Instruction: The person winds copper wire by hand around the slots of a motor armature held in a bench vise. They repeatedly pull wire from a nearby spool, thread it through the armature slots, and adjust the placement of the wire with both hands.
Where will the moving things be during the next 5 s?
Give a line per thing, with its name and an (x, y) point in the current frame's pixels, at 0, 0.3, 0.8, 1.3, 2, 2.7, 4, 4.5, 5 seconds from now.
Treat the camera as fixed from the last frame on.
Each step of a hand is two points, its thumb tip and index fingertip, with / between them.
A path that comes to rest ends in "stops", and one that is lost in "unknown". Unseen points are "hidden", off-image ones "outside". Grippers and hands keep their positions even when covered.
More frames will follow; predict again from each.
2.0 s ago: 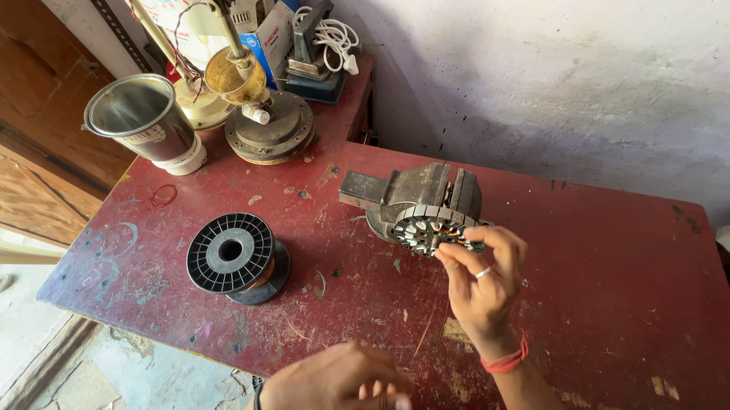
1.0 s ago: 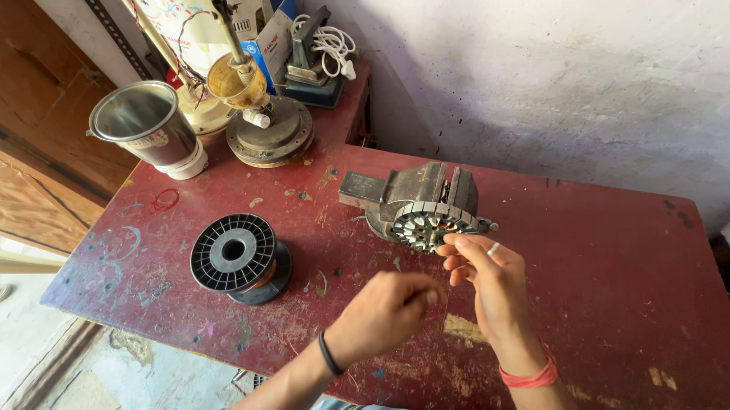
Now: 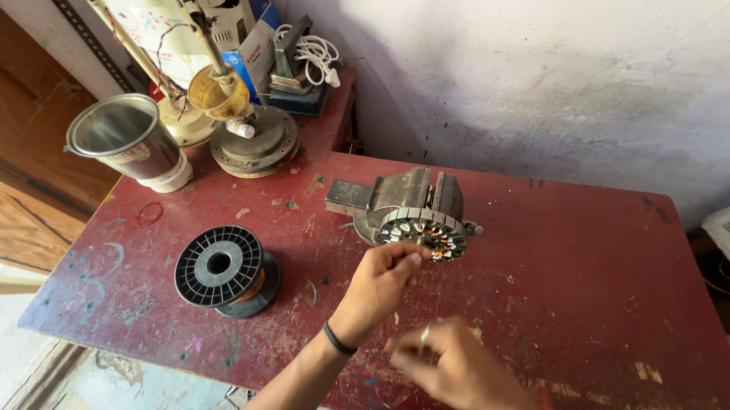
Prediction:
thin copper wire: (437, 290) (440, 283) (438, 290) (437, 237) (439, 222) (437, 217) (424, 225) (420, 237) (424, 251)
left hand: (419, 256)/(432, 256) (424, 304)/(434, 300) (439, 330)/(446, 325) (427, 230)/(434, 225) (429, 231)/(432, 227) (424, 224)/(427, 226) (415, 233)/(420, 237) (413, 248)/(418, 250) (418, 260)/(422, 265)
right hand: (402, 361)/(398, 358) (438, 249)/(438, 233) (428, 249)/(428, 241) (445, 241)/(446, 237) (448, 216)/(449, 208) (450, 204)/(449, 200) (436, 201)/(431, 202) (434, 207)/(430, 201) (436, 208)/(429, 202)

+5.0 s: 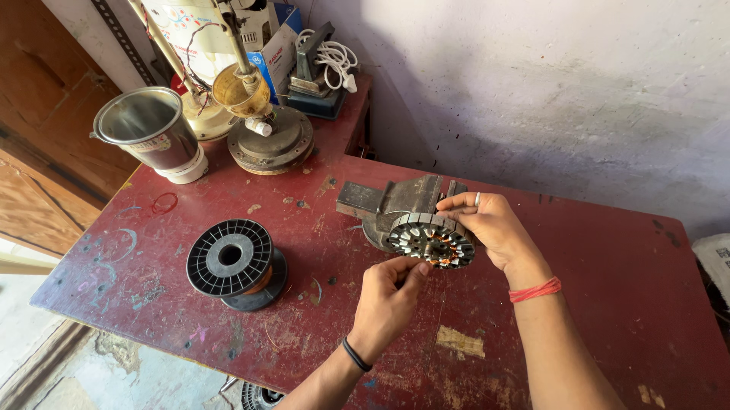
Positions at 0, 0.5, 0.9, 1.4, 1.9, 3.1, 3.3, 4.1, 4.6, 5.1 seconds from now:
thin copper wire: (431, 257) (440, 268) (444, 281) (449, 310) (451, 283) (446, 226) (449, 228) (441, 233) (428, 248) (430, 267)
left hand: (425, 266)/(429, 271) (427, 279)/(438, 277) (426, 290)/(440, 288) (434, 345)/(448, 331) (445, 308)/(453, 307) (433, 243)/(435, 228) (434, 253)/(440, 233) (426, 244)/(434, 248) (421, 254)/(429, 265) (425, 272)/(434, 284)
right hand: (445, 216)/(438, 210) (461, 237)/(460, 207) (441, 239)/(455, 211) (442, 248)/(453, 233) (447, 251)/(448, 243) (462, 224)/(462, 220) (460, 225)/(461, 219) (454, 209)/(454, 203) (445, 209)/(442, 203) (447, 214)/(442, 207)

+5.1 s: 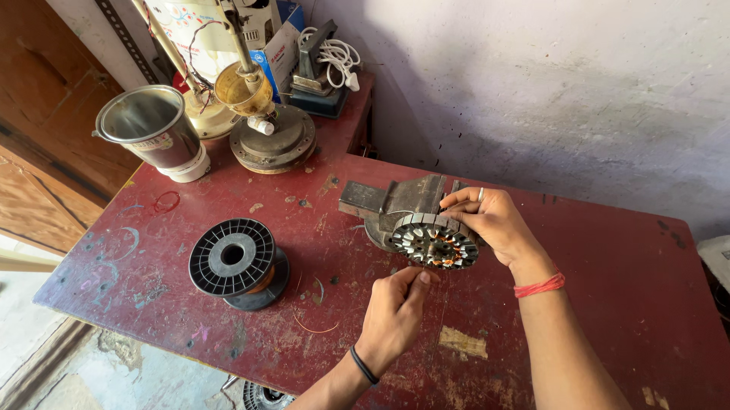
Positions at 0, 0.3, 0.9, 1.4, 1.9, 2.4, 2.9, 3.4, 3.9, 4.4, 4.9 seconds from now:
thin copper wire: (431, 266) (434, 269) (439, 282) (444, 292) (431, 317) (414, 341) (424, 342) (407, 308) (442, 279) (448, 300) (450, 247)
left hand: (426, 272)/(434, 284) (427, 274)/(435, 285) (430, 282)/(439, 293) (435, 291)/(446, 305) (423, 332)/(428, 343) (389, 396)/(403, 396) outside (388, 263)/(407, 264) (420, 287)/(435, 285) (438, 321)/(450, 316) (440, 242)/(447, 238)
right hand: (448, 214)/(443, 207) (448, 213)/(444, 209) (462, 229)/(462, 201) (445, 236)/(463, 199) (442, 239)/(462, 203) (440, 241)/(462, 207) (424, 259)/(428, 246) (372, 355)/(378, 354) (448, 275)/(447, 270) (440, 253)/(440, 244) (457, 255)/(460, 250)

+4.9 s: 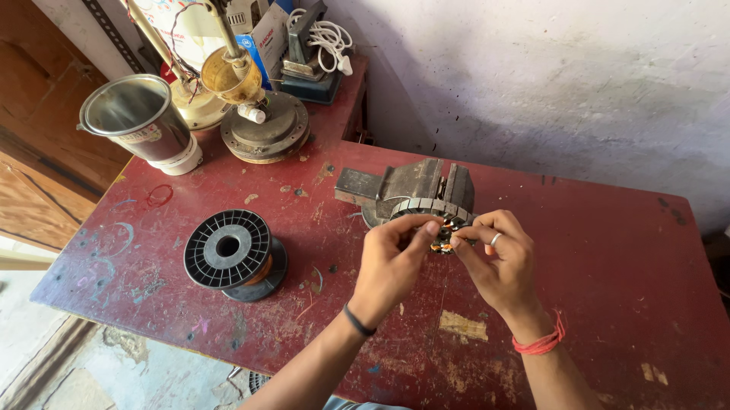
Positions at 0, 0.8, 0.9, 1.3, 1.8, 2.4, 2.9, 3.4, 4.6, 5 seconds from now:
thin copper wire: (446, 230) (454, 216) (454, 216) (456, 219) (451, 214) (434, 211) (445, 215) (430, 216) (437, 242) (439, 247)
left hand: (436, 225)/(443, 222) (442, 231)/(443, 224) (442, 231)/(443, 224) (442, 230)/(444, 223) (438, 230)/(441, 221) (426, 221)/(427, 221) (440, 225)/(443, 220) (420, 224)/(422, 225) (432, 251)/(435, 250) (428, 257)/(437, 253)
right hand: (454, 239)/(457, 233) (466, 198)/(466, 196) (467, 201)/(466, 198) (469, 218)/(465, 210) (462, 200)/(458, 192) (448, 193)/(445, 189) (453, 190)/(465, 184) (446, 190)/(457, 184) (444, 197)/(449, 193) (466, 214)/(465, 188)

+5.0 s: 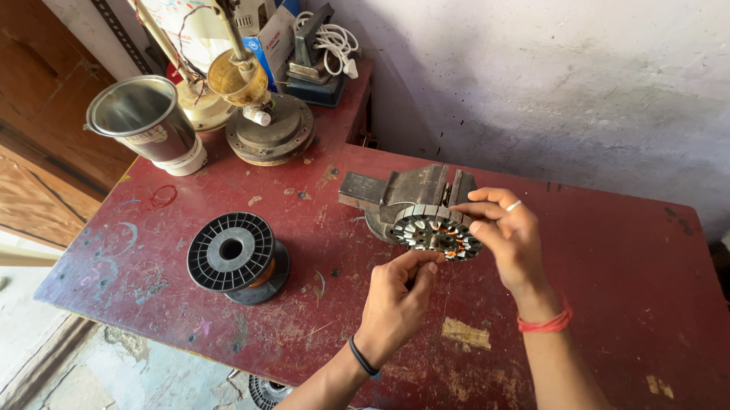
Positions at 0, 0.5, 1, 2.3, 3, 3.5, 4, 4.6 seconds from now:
thin copper wire: (443, 255) (429, 288) (431, 320) (454, 230) (451, 219) (437, 223) (428, 237) (429, 246)
left hand: (431, 265)/(440, 261) (413, 312)/(423, 307) (406, 359)/(419, 348) (444, 236)/(443, 227) (442, 235)/(443, 228) (428, 233)/(431, 237) (422, 250)/(427, 254) (424, 254)/(428, 257)
right hand: (471, 223)/(469, 197) (443, 232)/(464, 208) (444, 238)/(466, 214) (465, 229)/(467, 224) (463, 201)/(462, 195) (459, 199)/(451, 194) (459, 201)/(449, 199) (453, 200)/(447, 197)

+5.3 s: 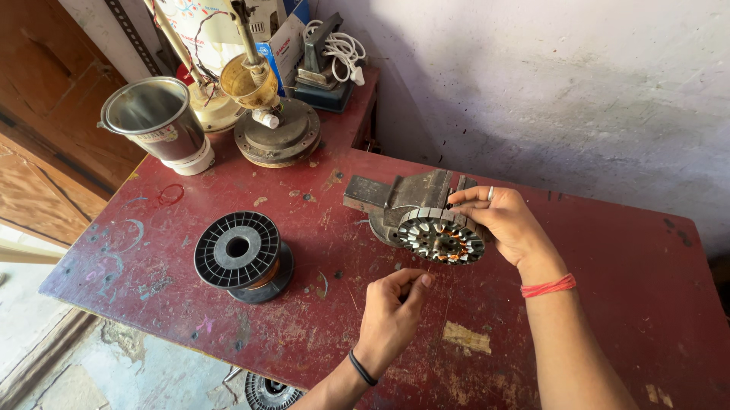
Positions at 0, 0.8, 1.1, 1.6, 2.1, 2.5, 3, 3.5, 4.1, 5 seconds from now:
thin copper wire: (431, 269) (442, 283) (445, 291) (423, 313) (435, 326) (432, 284) (412, 307) (412, 307) (412, 307) (418, 302)
left hand: (427, 278)/(430, 281) (435, 291)/(441, 294) (432, 302)/(439, 302) (411, 358)/(416, 352) (418, 395)/(422, 388) (412, 322)/(407, 287) (434, 239)/(433, 195) (446, 239)/(457, 220) (438, 246)/(453, 231) (451, 245)/(459, 219)
right hand: (458, 210)/(452, 204) (476, 217)/(466, 203) (458, 235)/(469, 199) (451, 234)/(465, 208) (450, 260)/(454, 250) (428, 294)/(432, 293) (451, 324)/(457, 302) (463, 264)/(469, 237) (451, 263)/(458, 239) (456, 249)/(460, 241)

